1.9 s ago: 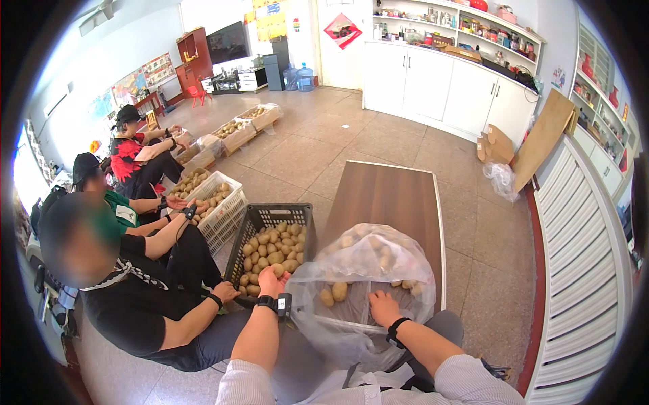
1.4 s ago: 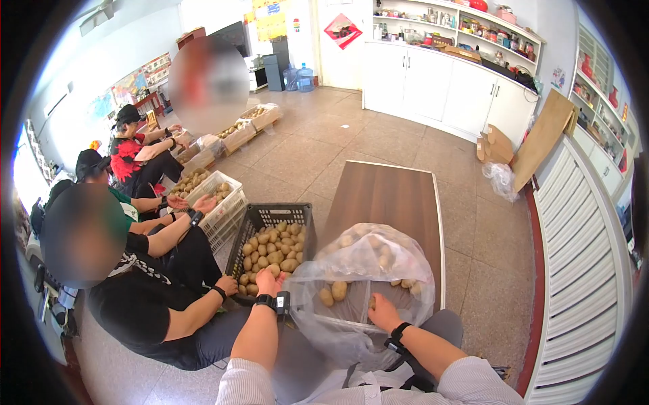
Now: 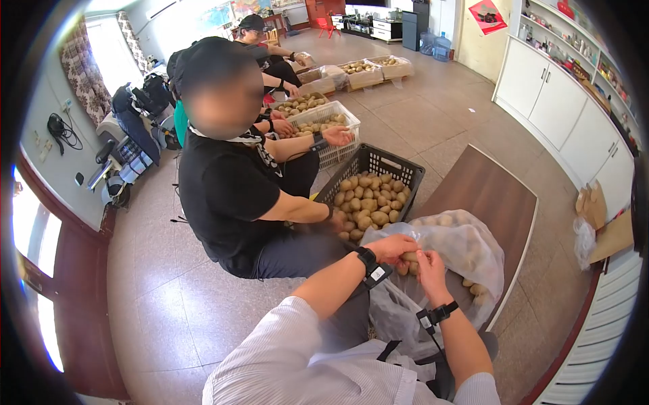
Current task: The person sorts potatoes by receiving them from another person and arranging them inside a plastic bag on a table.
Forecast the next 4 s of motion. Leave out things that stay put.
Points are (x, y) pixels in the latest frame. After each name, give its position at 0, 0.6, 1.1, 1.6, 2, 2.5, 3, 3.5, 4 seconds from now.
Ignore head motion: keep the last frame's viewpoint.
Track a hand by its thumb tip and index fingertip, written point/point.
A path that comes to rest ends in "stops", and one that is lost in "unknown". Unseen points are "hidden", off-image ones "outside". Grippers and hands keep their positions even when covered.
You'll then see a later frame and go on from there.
oval tan potato: (410, 257) (377, 214) (371, 212) hidden hidden hidden hidden hidden hidden
large oblong potato: hidden hidden hidden hidden hidden hidden (458, 291) (449, 261) (424, 251)
translucent plastic bag: (434, 278) (434, 278) (434, 278) (434, 278) (434, 278) (434, 278) (446, 270) (449, 265) (439, 273)
left hand: (419, 243)/(419, 250) (375, 207)/(376, 205) (369, 208)/(367, 203) (374, 206)/(369, 203) (373, 205)/(373, 204) (367, 199)/(368, 196) (394, 200)/(394, 199) (427, 216)/(426, 221) (432, 232)/(431, 242)
right hand: (420, 250)/(417, 255) (464, 272)/(475, 261) (471, 261)/(486, 251) (457, 278)/(475, 268) (452, 286)/(471, 269) (450, 293)/(463, 279) (453, 295)/(460, 282) (449, 259)/(449, 251) (437, 249)/(431, 250)

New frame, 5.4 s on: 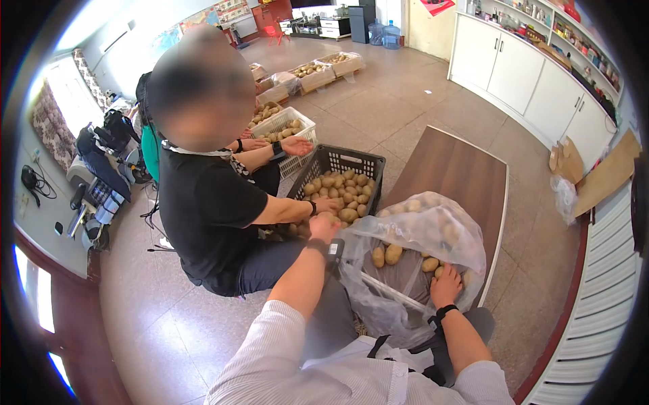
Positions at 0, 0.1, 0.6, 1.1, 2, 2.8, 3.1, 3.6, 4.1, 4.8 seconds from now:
round tan potato: (441, 272) (441, 272) (431, 275) (422, 257) (401, 201) (365, 199) (348, 204) hidden hidden hidden
pale oval potato: hidden hidden hidden hidden hidden hidden hidden (446, 272) (434, 278) (391, 255)
left hand: (333, 214)/(332, 211) (327, 208)/(328, 208) (347, 205)/(346, 204) (363, 204)/(364, 206) (391, 214)/(390, 223) (357, 196)/(365, 204) (335, 198)/(342, 202) (340, 206)/(338, 207) (336, 208)/(337, 209) (395, 234)/(395, 244)
right hand: (434, 277)/(447, 262) (434, 279)/(446, 262) (433, 278)/(443, 259) (434, 269)/(439, 250) (407, 243)/(401, 237) (430, 269)/(437, 256) (437, 280)/(443, 265) (443, 273)/(450, 261) (436, 275)/(435, 270) (401, 249)/(393, 256)

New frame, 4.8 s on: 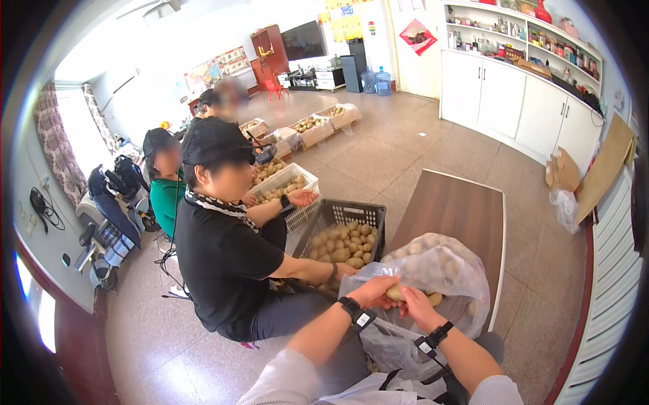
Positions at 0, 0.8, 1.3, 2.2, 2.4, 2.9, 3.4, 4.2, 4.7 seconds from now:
pale oval potato: (396, 293) (345, 259) (339, 262) hidden hidden hidden hidden hidden hidden
oval tan potato: hidden hidden hidden hidden hidden (433, 297) (416, 301) (365, 265) (338, 263)
left hand: (397, 274)/(398, 283) (340, 253)/(344, 252) (335, 256)/(336, 254) (339, 253)/(337, 254) (341, 252)/(339, 254) (343, 254)/(341, 254) (371, 261)/(374, 262) (362, 253)/(368, 256) (339, 260)/(339, 258)
right hand: (404, 286)/(398, 293) (442, 292)/(449, 277) (446, 278)/(459, 263) (442, 285)/(455, 274) (438, 289)/(450, 279) (433, 299)/(440, 287) (413, 300)/(416, 298) (418, 313)/(422, 302) (420, 315)/(420, 300)

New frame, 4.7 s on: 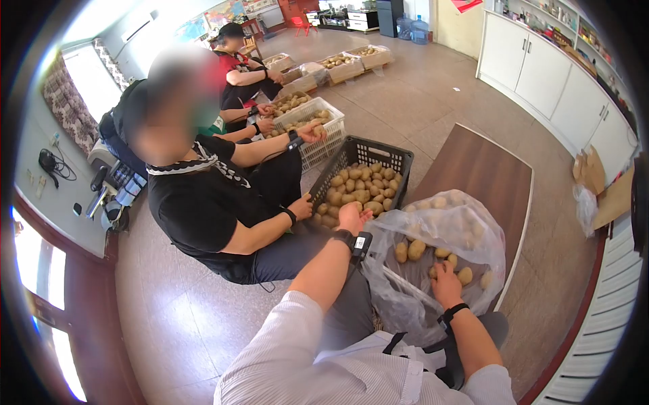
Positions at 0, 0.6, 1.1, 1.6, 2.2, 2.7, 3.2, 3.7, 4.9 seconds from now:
oval yellow-brown potato: (435, 271) (431, 274) (411, 260) (385, 262) (361, 201) (351, 204) hidden hidden hidden
elongated tan potato: (464, 275) (464, 275) (464, 275) (464, 275) (464, 275) (450, 261) (451, 273) (458, 274) (396, 236)
left hand: (358, 203)/(358, 201) (360, 195)/(362, 197) (400, 209)/(402, 215) (418, 226)/(419, 237) (357, 196)/(362, 196) (349, 201)/(353, 198) (358, 205)/(352, 206) (385, 202)/(388, 203) (409, 217)/(411, 223)
right hand: (434, 279)/(438, 263) (436, 275)/(441, 262) (427, 258)/(430, 256) (416, 238)/(419, 237) (464, 261)/(474, 250) (447, 275)/(461, 259) (442, 281)/(447, 263) (447, 277)/(444, 269) (428, 263)/(433, 256)

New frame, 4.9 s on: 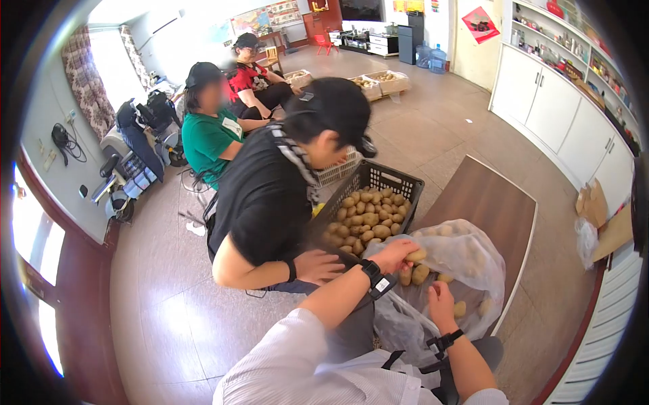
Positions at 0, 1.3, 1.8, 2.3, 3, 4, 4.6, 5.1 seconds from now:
plump tan potato: (458, 309) hidden hidden hidden hidden (451, 312) (453, 305) (438, 289)
left hand: (418, 242)/(419, 248) outside outside outside outside outside outside (441, 298)/(445, 276)
right hand: (431, 286)/(436, 280) (454, 314)/(457, 301) (453, 314)/(457, 301) (452, 315)/(455, 303) (452, 315)/(455, 302) (449, 318)/(453, 304) (445, 307)/(450, 297) (449, 280)/(433, 285)

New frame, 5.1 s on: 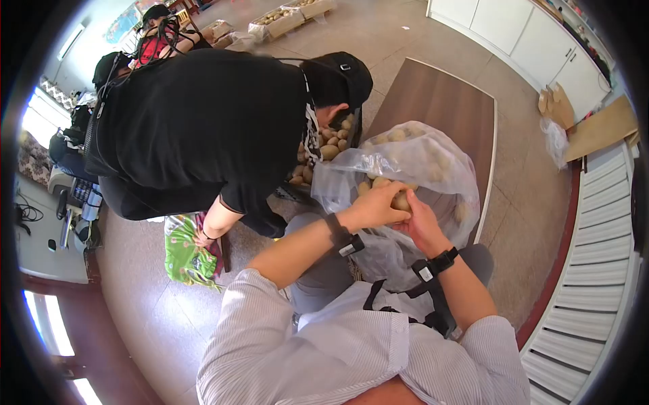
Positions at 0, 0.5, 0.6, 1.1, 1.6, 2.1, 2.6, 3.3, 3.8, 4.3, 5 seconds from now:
plump tan potato: (402, 200) (382, 163) (369, 156) (324, 152) (330, 150) (329, 151) (329, 151) (329, 151) hidden hidden hidden
oblong brown potato: (364, 188) (364, 188) (364, 188) (364, 188) (364, 188) (364, 188) (365, 191) (380, 188) (375, 168) (372, 173) (370, 172)
left hand: (407, 211)/(405, 186) (379, 154)/(385, 157) (367, 142)/(374, 147) (319, 137)/(320, 139) (323, 137)/(326, 142) (372, 163)/(373, 170) (373, 165)/(373, 171) (382, 175)/(381, 180) (378, 167)/(378, 168) (379, 171)/(378, 171) (377, 173)/(376, 176)
right hand: (410, 189)/(394, 197) (405, 194)/(396, 205) (404, 203)/(399, 210) (410, 211)/(410, 210) (433, 187)/(437, 178) (452, 197)/(457, 189) (447, 208)/(453, 201) (420, 167)/(430, 147) (402, 158)/(415, 140) (408, 189)/(418, 172) (398, 221)/(392, 208)

